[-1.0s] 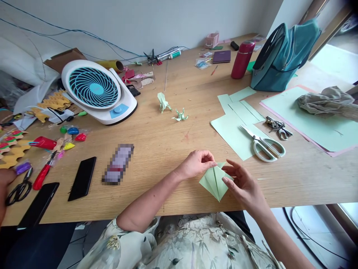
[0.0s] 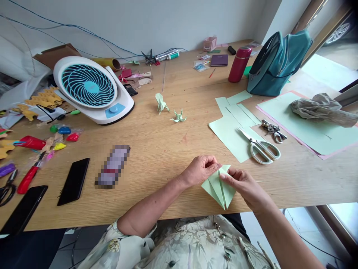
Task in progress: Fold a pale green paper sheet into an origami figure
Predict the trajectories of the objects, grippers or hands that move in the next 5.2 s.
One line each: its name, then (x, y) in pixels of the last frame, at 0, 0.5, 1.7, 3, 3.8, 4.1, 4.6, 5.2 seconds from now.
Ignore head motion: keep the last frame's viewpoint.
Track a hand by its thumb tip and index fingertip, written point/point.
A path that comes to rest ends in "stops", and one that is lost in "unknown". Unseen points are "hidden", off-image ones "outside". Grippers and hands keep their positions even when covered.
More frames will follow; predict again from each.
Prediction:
pale green folded origami paper: (220, 186) (221, 188) (224, 185) (227, 180) (226, 177) (226, 175) stops
left hand: (225, 166)/(214, 172) (224, 165)/(211, 173) (221, 169)/(213, 176) (221, 166)/(208, 174) (230, 180)/(222, 183) (231, 181)/(225, 181) (229, 182)/(228, 175) (225, 176)/(216, 177)
right hand: (218, 180)/(218, 181) (218, 174)/(216, 178) (221, 170)/(227, 174) (228, 162)/(229, 169) (230, 160)/(233, 170) (230, 161)/(229, 168) (229, 163)/(231, 169) (227, 164)/(228, 170)

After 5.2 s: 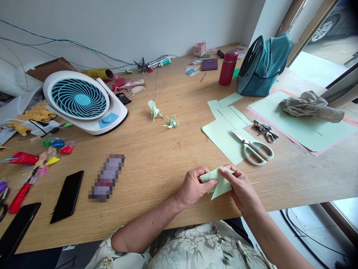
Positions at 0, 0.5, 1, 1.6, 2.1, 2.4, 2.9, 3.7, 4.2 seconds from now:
pale green folded origami paper: (218, 182) (216, 185) (213, 176) (206, 173) (205, 170) (202, 177) (201, 176) (196, 179) (198, 179)
left hand: (219, 181)/(211, 183) (216, 177)/(210, 184) (209, 168)/(205, 177) (203, 163)/(196, 171) (188, 169)/(192, 164) (199, 185)/(204, 184) (195, 181)/(200, 183) (195, 184)/(201, 184) (198, 189)/(202, 187)
right hand: (220, 169)/(222, 175) (218, 172)/(220, 176) (214, 175)/(216, 181) (207, 180)/(215, 188) (212, 173)/(221, 186) (208, 179)/(219, 189) (219, 179)/(214, 179) (210, 190)/(203, 185) (213, 192)/(203, 188)

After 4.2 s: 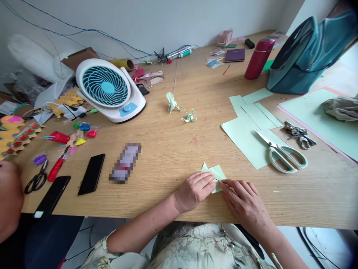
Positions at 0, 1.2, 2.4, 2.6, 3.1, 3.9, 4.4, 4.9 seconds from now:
left hand: (213, 187)/(217, 186) (207, 184)/(207, 188) (209, 185)/(207, 191) (209, 185)/(207, 190) (209, 181)/(207, 185) (210, 180)/(206, 180) (207, 190)/(213, 183) (217, 220)/(219, 188)
right hand: (228, 193)/(217, 187) (226, 193)/(220, 189) (229, 190)/(226, 191) (229, 190)/(226, 191) (226, 186)/(227, 190) (226, 185)/(225, 187) (228, 186)/(220, 185) (236, 190)/(228, 186)

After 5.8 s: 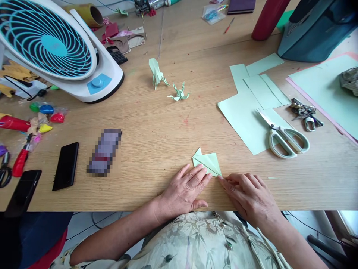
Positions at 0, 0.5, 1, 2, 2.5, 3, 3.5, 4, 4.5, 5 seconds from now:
pale green folded origami paper: (206, 164) (207, 163) (207, 164) (206, 162) (206, 162) (206, 162) (206, 163) (207, 162) (212, 165) (215, 167)
left hand: (211, 209)/(212, 176) (218, 213)/(216, 177) (216, 209)/(216, 177) (209, 205)/(210, 175) (209, 204)/(210, 174) (200, 197)/(202, 172) (197, 194)/(201, 171) (203, 197)/(202, 171) (205, 175)/(204, 164) (215, 165)/(208, 159)
right hand: (232, 189)/(218, 176) (230, 191)/(218, 179) (232, 195)/(223, 182) (221, 190)/(212, 180) (215, 191)/(210, 178) (219, 190)/(211, 177) (222, 192)/(214, 177) (223, 191)/(213, 178) (229, 174)/(227, 161) (219, 167)/(225, 171)

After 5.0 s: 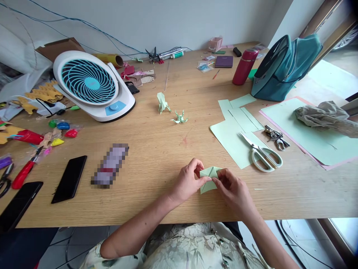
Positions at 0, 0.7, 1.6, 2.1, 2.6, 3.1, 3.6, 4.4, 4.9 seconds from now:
pale green folded origami paper: (209, 179) (207, 186) (215, 176) (214, 173) (211, 179) (208, 182) stops
left hand: (209, 177)/(203, 171) (217, 181)/(204, 180) (209, 171)/(202, 176) (208, 167)/(201, 167) (205, 175)/(202, 176) (198, 182)/(202, 182) (201, 186)/(201, 189) stops
right hand: (212, 177)/(218, 182) (214, 180)/(216, 182) (221, 171)/(222, 170) (226, 180)/(222, 170) (220, 185)/(214, 181) (215, 191)/(211, 187) (219, 192)/(213, 188) (217, 196)/(213, 195) (214, 189)/(214, 192)

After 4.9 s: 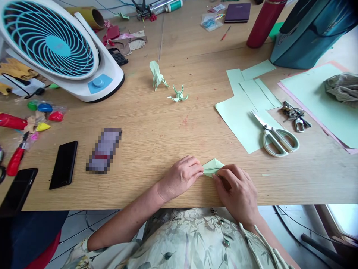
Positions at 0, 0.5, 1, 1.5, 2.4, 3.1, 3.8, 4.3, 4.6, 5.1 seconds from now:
left hand: (203, 172)/(202, 175) (202, 170)/(203, 173) (206, 172)/(204, 172) (209, 173)/(205, 172) (199, 169)/(203, 172) (195, 167)/(205, 171) (193, 167)/(205, 169) (196, 169)/(204, 169) (197, 169)/(204, 170) (206, 173)/(205, 169)
right hand: (217, 175)/(216, 178) (216, 172)/(218, 177) (215, 172)/(216, 173) (228, 185)/(219, 180) (221, 188)/(209, 177) (215, 184)/(202, 173) (215, 182)/(197, 172) (211, 183)/(199, 172) (216, 186)/(205, 175) (226, 194)/(216, 182)

